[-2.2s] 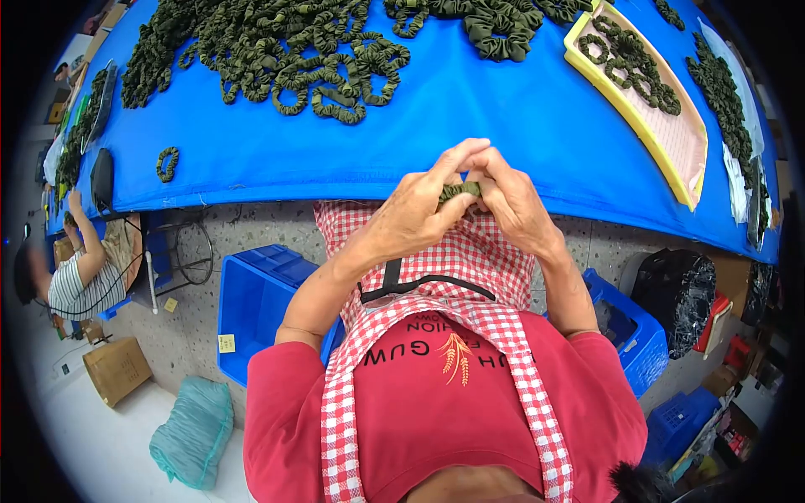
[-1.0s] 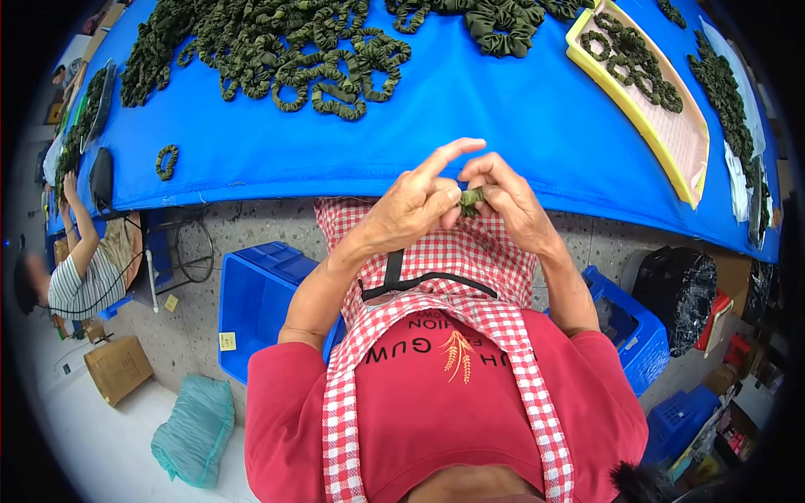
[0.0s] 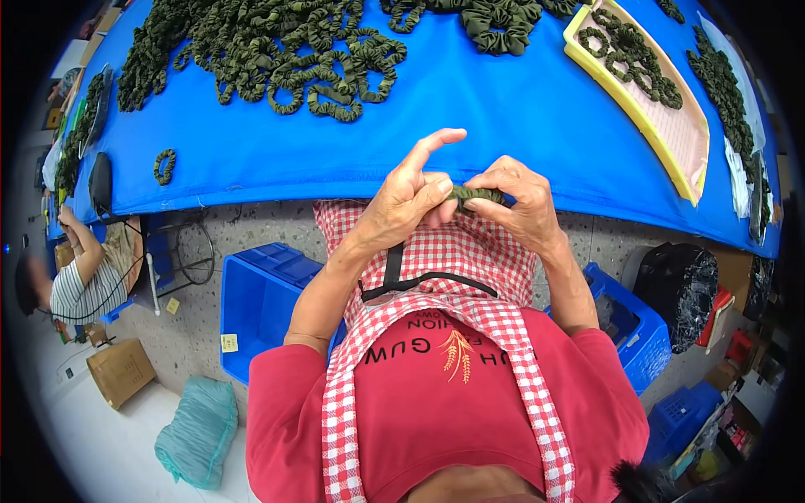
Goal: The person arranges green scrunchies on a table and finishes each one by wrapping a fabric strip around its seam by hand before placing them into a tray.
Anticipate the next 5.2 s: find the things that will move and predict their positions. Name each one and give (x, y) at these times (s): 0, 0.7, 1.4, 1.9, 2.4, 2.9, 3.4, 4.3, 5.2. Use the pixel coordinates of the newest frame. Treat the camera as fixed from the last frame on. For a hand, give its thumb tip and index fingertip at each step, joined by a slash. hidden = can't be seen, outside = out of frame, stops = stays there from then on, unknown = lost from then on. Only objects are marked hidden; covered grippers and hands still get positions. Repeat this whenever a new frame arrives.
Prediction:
green scrunchie: (478, 197) (468, 204) (488, 165) hidden hidden hidden hidden hidden hidden
green scrunchie: (374, 83) (374, 83) (374, 83) (374, 83) (416, 90) (443, 153) (449, 171) (469, 172) (466, 170)
left hand: (454, 184)/(459, 135) (468, 167)/(470, 196) (453, 162)/(458, 159) (418, 134)/(422, 123) (421, 127)/(422, 109) (445, 130)/(448, 110) (447, 140)/(452, 119) (469, 168)/(471, 105) (463, 158)/(441, 100)
right hand: (472, 203)/(470, 186) (470, 182)/(470, 174) (512, 177)/(511, 160) (618, 45)/(625, 20) (457, 92)/(444, 89) (473, 126)/(468, 91) (473, 128)/(460, 104) (469, 148)/(455, 133) (488, 137)/(468, 113)

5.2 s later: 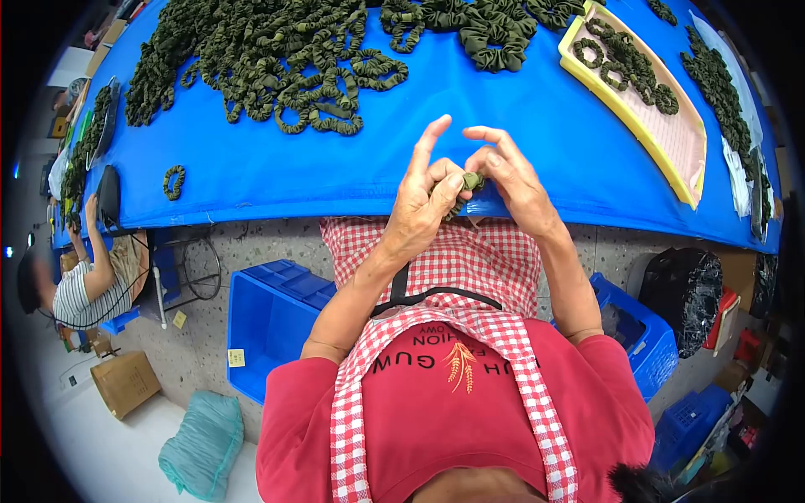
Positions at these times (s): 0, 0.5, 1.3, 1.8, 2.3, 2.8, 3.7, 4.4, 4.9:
green scrunchie: (465, 189) (476, 203) (479, 206) (477, 202) (480, 211) (482, 209) (469, 195) (500, 174) hidden
left hand: (464, 176)/(442, 119) (454, 196)/(454, 136) (451, 205)/(460, 144) (453, 193)/(450, 131) (459, 198)/(468, 149) (454, 195)/(458, 145) (459, 181)/(459, 207) (470, 189)/(475, 178) (415, 131)/(419, 117)
right hand: (488, 154)/(468, 131) (473, 203)/(467, 183) (497, 189)/(485, 170) (481, 205)/(478, 193) (477, 213)/(473, 199) (477, 214)/(476, 200) (495, 175)/(495, 171) (527, 175)/(530, 169) (582, 55)/(580, 42)

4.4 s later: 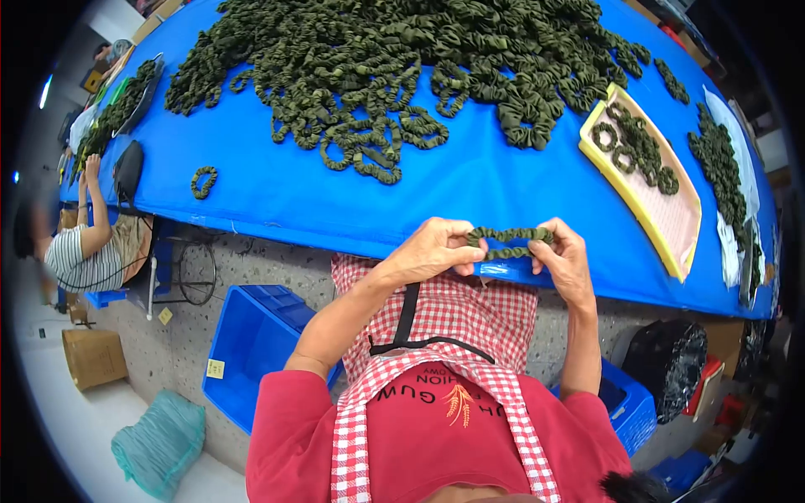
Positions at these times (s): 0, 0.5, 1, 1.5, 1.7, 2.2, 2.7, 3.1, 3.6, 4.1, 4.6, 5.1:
green scrunchie: (426, 132) (426, 132) (432, 131) (465, 199) (472, 211) (465, 214) (439, 204) (442, 225) (385, 163) (393, 161) (410, 166) (468, 223)
green scrunchie: hidden hidden hidden (451, 171) (451, 171) (451, 171) (451, 171) (451, 173) (380, 133) (387, 129) (371, 141) (371, 141)
left hand: (476, 253)/(482, 243) (433, 189)/(440, 176) (438, 190)/(446, 179) (461, 189)/(466, 163) (467, 195)/(470, 176) (458, 200)/(457, 186) (429, 190)/(429, 176) (454, 195)/(456, 188) (392, 144)/(391, 141) (398, 140)/(397, 135) (407, 147)/(412, 136) (445, 191)/(455, 169)
right hand: (531, 245)/(535, 240) (597, 135)/(597, 121) (474, 150)/(465, 137) (492, 194)/(484, 183) (491, 196)/(486, 181) (504, 217)/(506, 207) (475, 253)/(476, 254) (487, 221)/(496, 190) (459, 158)/(457, 125) (446, 339)/(434, 322) (483, 208)/(470, 200) (495, 195)/(474, 174)

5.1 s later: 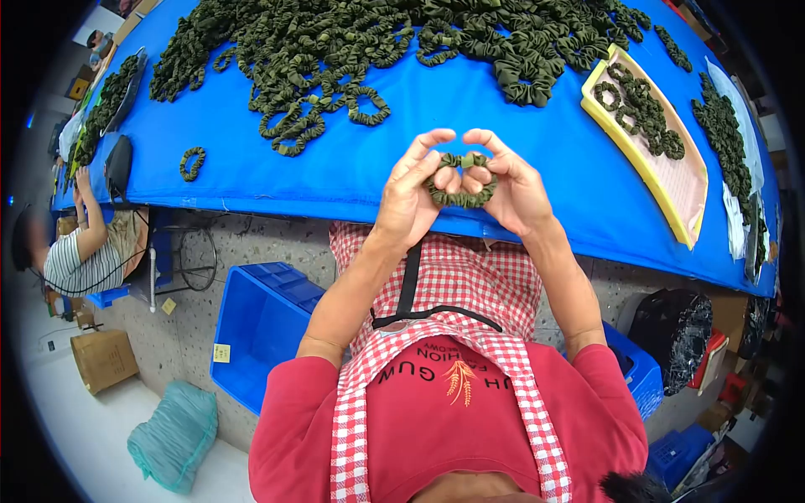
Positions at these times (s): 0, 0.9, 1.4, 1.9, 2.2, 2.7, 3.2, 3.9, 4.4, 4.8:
green scrunchie: (460, 180) (480, 216) (471, 221) (485, 221) (491, 218) (480, 234) stops
left hand: (439, 153)/(448, 131) (457, 199)/(451, 128) (459, 210)/(470, 162) (472, 205)/(469, 148) (472, 206)/(474, 150) (470, 221)/(488, 171) (465, 209)/(475, 159) (466, 221)/(481, 177) (461, 213)/(471, 171) (461, 208)/(467, 164)
right hand: (490, 156)/(468, 136) (502, 188)/(493, 190) (489, 206)/(479, 203) (481, 227)/(484, 210) (480, 216)/(483, 210) (494, 224)/(474, 200) (477, 234)/(478, 225) (470, 237)/(473, 223) (476, 236)/(477, 222) (477, 233)/(481, 219)

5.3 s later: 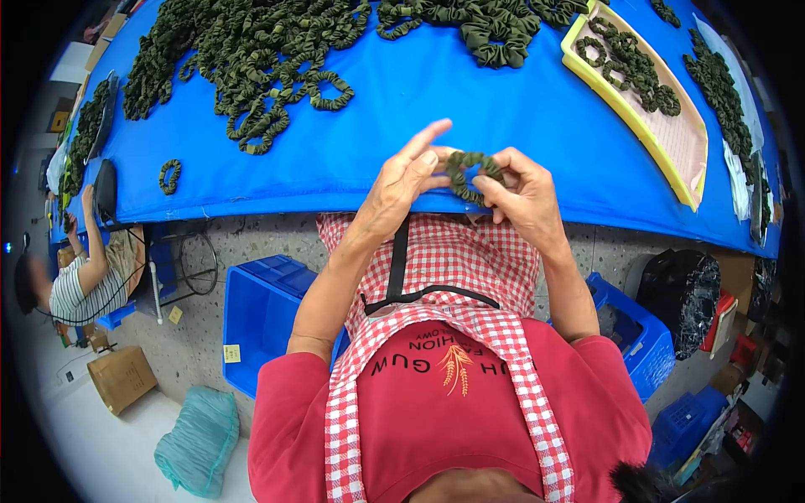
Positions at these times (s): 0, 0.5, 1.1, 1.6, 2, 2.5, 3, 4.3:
green scrunchie: (474, 177) (474, 194) (492, 169) (639, 84) hidden hidden hidden hidden
green scrunchie: (330, 91) (330, 91) (330, 91) (352, 90) (391, 104) (431, 130) (428, 140) (481, 256)
left hand: (446, 158)/(455, 133) (464, 175)/(468, 185) (473, 182)/(476, 171) (354, 105)/(353, 83) (388, 128)/(393, 105) (416, 136)/(409, 103) (431, 137)/(432, 120) (465, 219)/(475, 241)
right hand: (479, 191)/(484, 174) (481, 177)/(482, 169) (508, 176)/(513, 172) (650, 84)/(663, 67) (467, 111)/(464, 85) (448, 127)/(436, 103) (458, 149)/(445, 129) (497, 152)/(480, 126)

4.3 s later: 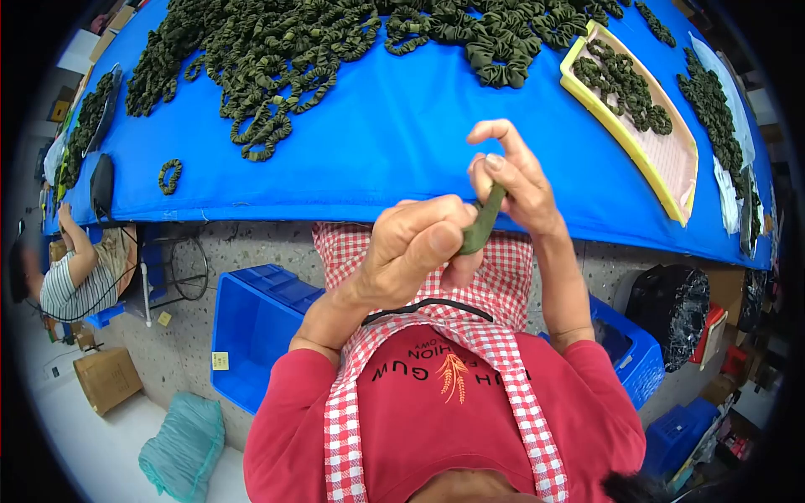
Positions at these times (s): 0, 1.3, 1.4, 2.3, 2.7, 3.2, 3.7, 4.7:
green scrunchie: (481, 220) (438, 166) (430, 157) (455, 166) (471, 221) (460, 198) (436, 184) (474, 219)
left hand: (457, 223)/(467, 246) (411, 140)/(434, 152) (401, 138)/(425, 149) (416, 140)/(450, 171) (409, 182)/(402, 224) (420, 156)/(432, 177) (400, 153)/(412, 168) (449, 210)/(467, 189)
right hand: (489, 161)/(472, 135) (453, 187)/(463, 176) (445, 192)/(456, 181) (459, 195)/(467, 190) (493, 242)/(500, 244) (494, 213)/(488, 212) (511, 179)/(519, 144) (475, 206)/(463, 196)

